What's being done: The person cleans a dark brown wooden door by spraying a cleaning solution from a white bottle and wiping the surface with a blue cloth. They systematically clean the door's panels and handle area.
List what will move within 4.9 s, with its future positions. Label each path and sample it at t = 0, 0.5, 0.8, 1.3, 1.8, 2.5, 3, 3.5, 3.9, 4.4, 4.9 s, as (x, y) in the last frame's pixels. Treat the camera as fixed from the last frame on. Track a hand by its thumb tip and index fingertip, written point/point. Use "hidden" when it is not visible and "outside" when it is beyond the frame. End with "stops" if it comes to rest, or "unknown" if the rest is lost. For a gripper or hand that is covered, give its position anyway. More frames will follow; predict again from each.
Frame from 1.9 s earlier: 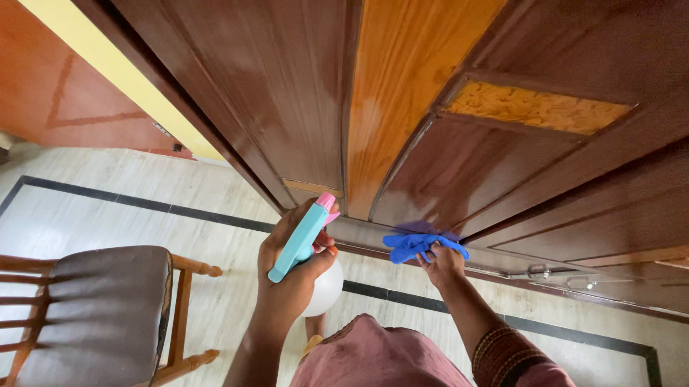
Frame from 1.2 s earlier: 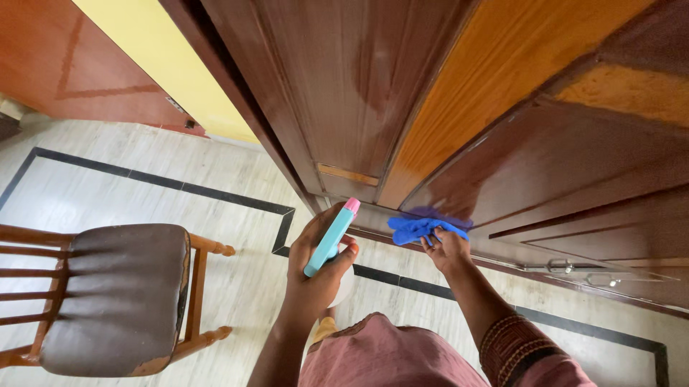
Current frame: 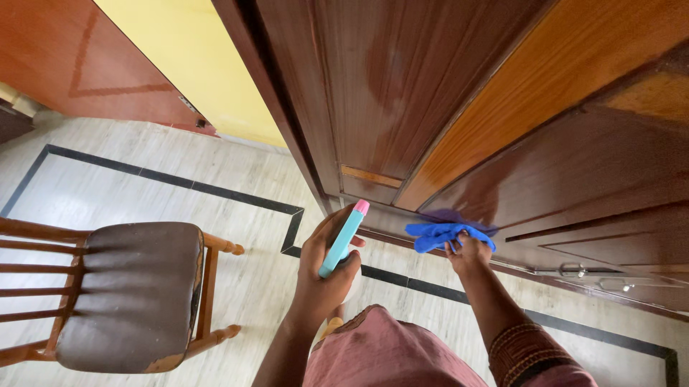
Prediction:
white spray bottle with teal and pink trigger: (338, 262) (323, 261) (298, 261) (249, 271) (211, 273) (211, 235) (258, 216) (269, 205) (219, 206) (162, 197) (145, 193)
blue cloth: (447, 236) (465, 239) (439, 232) (394, 219) (349, 208) (329, 205) (318, 193) (356, 194) (358, 195) (329, 199) (321, 185)
left hand: (353, 254)/(358, 205) (339, 251)/(342, 205) (314, 253)/(316, 205) (261, 261)/(261, 217) (224, 264)/(222, 222) (226, 230)/(229, 183) (273, 212)/(280, 169) (279, 192)/(287, 150) (235, 196)/(252, 143) (180, 184)/(202, 133) (166, 177)/(188, 124)
right hand: (461, 232)/(465, 228) (483, 233)/(487, 232) (457, 226)/(459, 225) (408, 214)/(411, 211) (365, 202)/(365, 199) (349, 200)/(349, 194) (341, 195)/(342, 195) (340, 193)/(345, 185) (347, 193)/(349, 191) (348, 189)/(348, 187) (344, 174)/(347, 169)

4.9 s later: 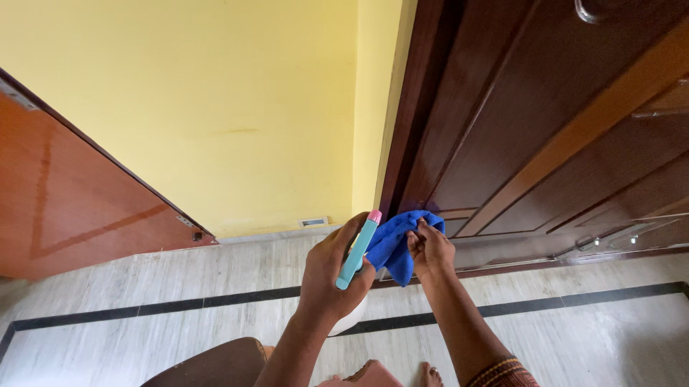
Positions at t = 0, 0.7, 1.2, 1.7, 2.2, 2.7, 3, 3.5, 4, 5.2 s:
white spray bottle with teal and pink trigger: (348, 282) (349, 289) (340, 294) (348, 288) (347, 285) (343, 286) (337, 287) (330, 294) (338, 300) (377, 292)
blue cloth: (402, 240) (413, 207) (418, 186) (408, 205) (405, 226) (399, 245) (397, 254) (395, 263) (396, 258) (415, 196)
left hand: (359, 262)/(368, 211) (361, 268)/(370, 216) (354, 278)/(360, 223) (359, 269)/(366, 218) (360, 265)/(364, 215) (357, 266)/(354, 220) (348, 266)/(346, 222) (343, 278)/(337, 233) (352, 282)/(345, 237) (390, 272)/(392, 217)
right hand: (421, 223)/(418, 219) (448, 174)/(444, 175) (462, 144)/(457, 158) (439, 178)/(430, 191) (423, 205)/(422, 218) (412, 227)/(415, 239) (409, 236)/(410, 240) (405, 249)/(403, 248) (407, 245)/(406, 239) (429, 195)/(433, 177)

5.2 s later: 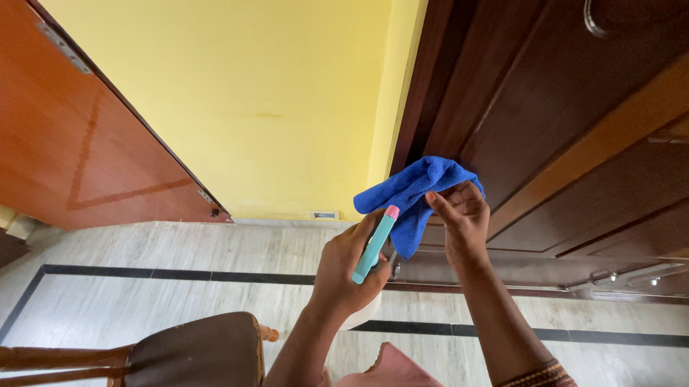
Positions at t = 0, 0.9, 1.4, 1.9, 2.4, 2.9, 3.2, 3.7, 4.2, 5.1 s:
white spray bottle with teal and pink trigger: (364, 275) (415, 196) (450, 156) (475, 122) (450, 105) (435, 101) (435, 107) (442, 112) (469, 83) (436, 22)
blue cloth: (418, 193) (495, 130) (503, 125) (508, 105) (564, 21) outside (574, 6) (545, 56) outside outside
left hand: (379, 258)/(389, 207) (447, 168)/(458, 94) (486, 121)/(490, 68) (528, 78)/outside (518, 29)/outside (496, 24)/outside (507, 28)/outside (498, 48)/outside outside outside
right hand: (432, 195)/(438, 178) (425, 178)/(457, 125) (422, 174)/(453, 130) (430, 153)/(464, 106) (462, 64)/outside (478, 10)/outside (471, 47)/outside (465, 100)/(497, 17) (472, 59)/outside outside

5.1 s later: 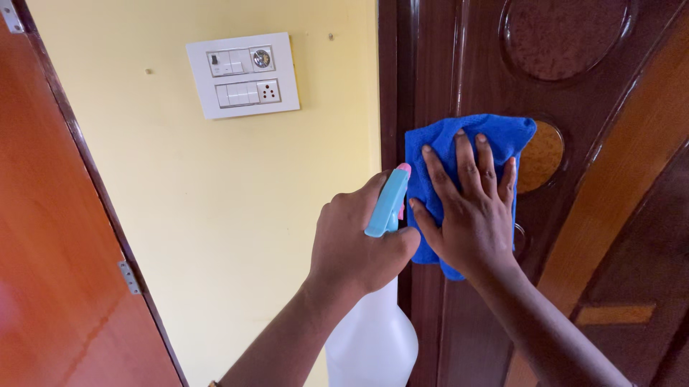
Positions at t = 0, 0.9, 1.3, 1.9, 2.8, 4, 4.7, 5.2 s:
white spray bottle with teal and pink trigger: (374, 301) (369, 267) (378, 250) (396, 170) (398, 138) (390, 115) (399, 111) (399, 121)
blue cloth: (465, 188) (467, 189) (468, 169) (476, 145) (477, 134) outside outside outside
left hand: (401, 227)/(404, 188) (389, 205)/(398, 167) (407, 180)/(413, 147) (430, 78)/(427, 48) (426, 20)/(417, 19) (414, 42)/(407, 35) (425, 52)/(413, 43) (427, 52)/(418, 53)
right hand: (412, 204)/(426, 149) (418, 202)/(433, 148) (417, 184)/(431, 126) (413, 162)/(434, 102) (425, 153)/(430, 89) outside outside (419, 7)/outside

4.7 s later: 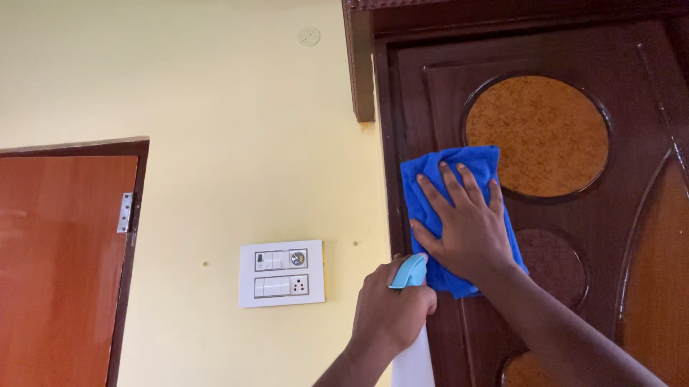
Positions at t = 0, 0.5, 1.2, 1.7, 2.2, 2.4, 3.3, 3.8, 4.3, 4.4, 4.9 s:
white spray bottle with teal and pink trigger: (412, 344) (413, 354) (411, 302) (409, 282) (402, 277) (400, 278) (410, 276) (442, 285) (469, 291) (465, 288) (461, 287)
blue cloth: (458, 219) (459, 242) (452, 181) (445, 131) (441, 95) (439, 94) (523, 93) (578, 107) (605, 116) (609, 116) (644, 130)
left hand: (429, 298)/(419, 288) (430, 300)/(423, 296) (423, 296)/(424, 269) (419, 300)/(423, 267) (403, 297)/(411, 274) (402, 295)/(413, 259) (423, 261)/(421, 237) (457, 245)/(451, 223) (483, 262)/(484, 241) (479, 259)/(480, 247) (478, 253)/(479, 235)
right hand: (415, 227)/(424, 177) (421, 256)/(423, 195) (412, 189)/(419, 134) (405, 139)/(415, 90) (402, 95)/(413, 55) (406, 89)/(413, 55) (493, 86)/(498, 51) (544, 99)/(549, 62) (570, 103)/(580, 67) (574, 101)/(588, 66) (609, 116)/(627, 79)

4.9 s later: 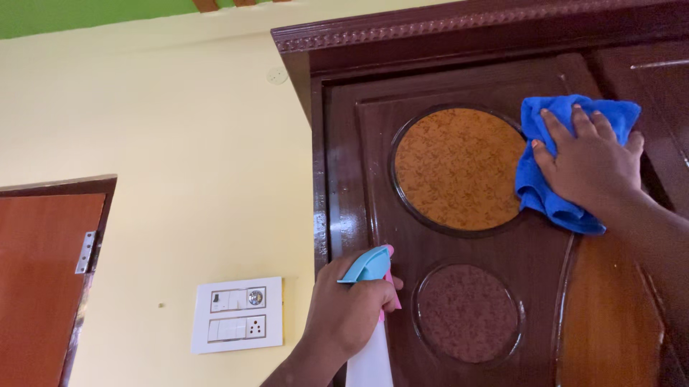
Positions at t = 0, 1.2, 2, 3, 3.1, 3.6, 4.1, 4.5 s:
white spray bottle with teal and pink trigger: (369, 333) (449, 286) (339, 321) (334, 331) (333, 332) (332, 328) (327, 325) (324, 323)
blue cloth: (573, 159) (562, 204) (465, 186) (463, 150) (465, 148) (525, 136) (565, 145) (595, 158)
left hand: (384, 295)/(393, 274) (456, 191)/(450, 198) (355, 262)/(357, 248) (344, 264)/(354, 255) (344, 263)/(355, 255) (340, 265)/(344, 271) (338, 267)/(344, 263) (337, 271)/(345, 255)
right hand: (537, 146)/(551, 111) (526, 208)/(514, 168) (426, 199)/(411, 160) (423, 152)/(399, 129) (432, 146)/(404, 124) (490, 127)/(458, 99) (525, 140)/(486, 110) (554, 149)/(507, 121)

